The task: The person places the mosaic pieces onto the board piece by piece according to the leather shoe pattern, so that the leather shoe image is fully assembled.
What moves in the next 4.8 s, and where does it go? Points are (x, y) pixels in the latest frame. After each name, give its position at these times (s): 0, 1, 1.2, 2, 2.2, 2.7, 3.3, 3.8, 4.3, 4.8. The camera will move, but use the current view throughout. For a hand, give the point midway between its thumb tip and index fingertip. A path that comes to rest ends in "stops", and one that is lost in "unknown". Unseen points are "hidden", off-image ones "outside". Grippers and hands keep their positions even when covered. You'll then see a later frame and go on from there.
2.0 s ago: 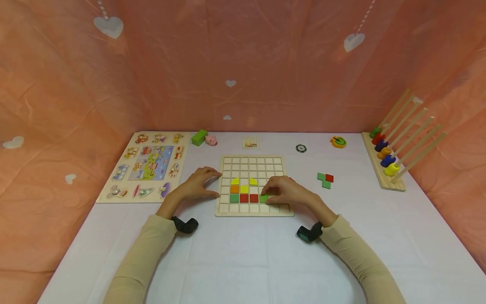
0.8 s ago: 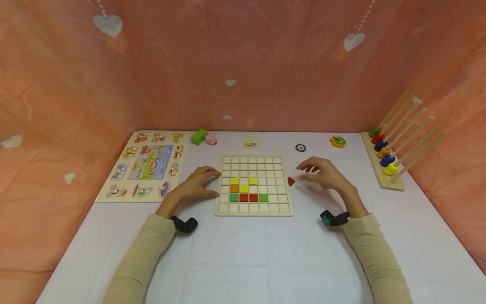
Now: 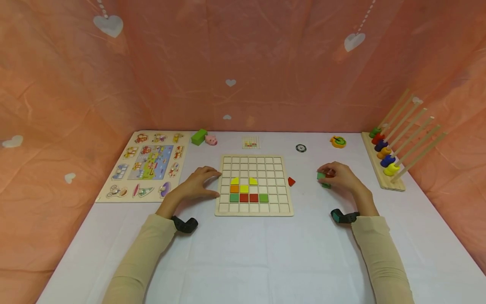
green square tile: (321, 176) (287, 182) (278, 189) (273, 198) stops
green square tile: (326, 186) (326, 186) (326, 186) (326, 186) (326, 186) (326, 186) (326, 184) (302, 180) (265, 185) (253, 190)
right hand: (316, 176) (283, 183) (274, 191) (269, 199) (276, 192) (314, 178) (324, 185) (299, 181) (261, 188) (250, 192)

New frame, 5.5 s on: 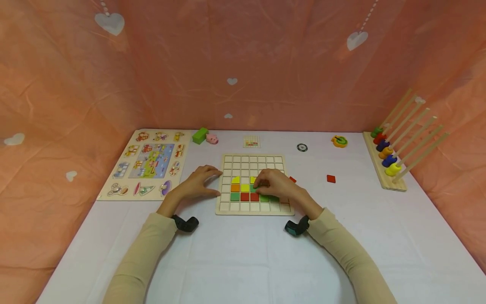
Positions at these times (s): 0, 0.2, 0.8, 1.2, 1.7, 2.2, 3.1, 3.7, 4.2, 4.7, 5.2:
red square tile: (331, 179) (331, 179) (331, 179) (331, 179) (331, 179) (330, 178) (269, 184) (263, 188) stops
right hand: (252, 191) (252, 190) (297, 171) (325, 171) (329, 180) (327, 179) (267, 186) (262, 190) (260, 189) (273, 179) (289, 179)

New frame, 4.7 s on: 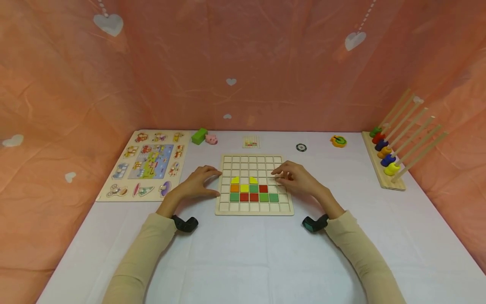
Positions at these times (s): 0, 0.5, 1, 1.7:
red triangular tile: hidden (291, 180) (295, 178) (273, 186)
right hand: (273, 179) (288, 179) (290, 181) (271, 184)

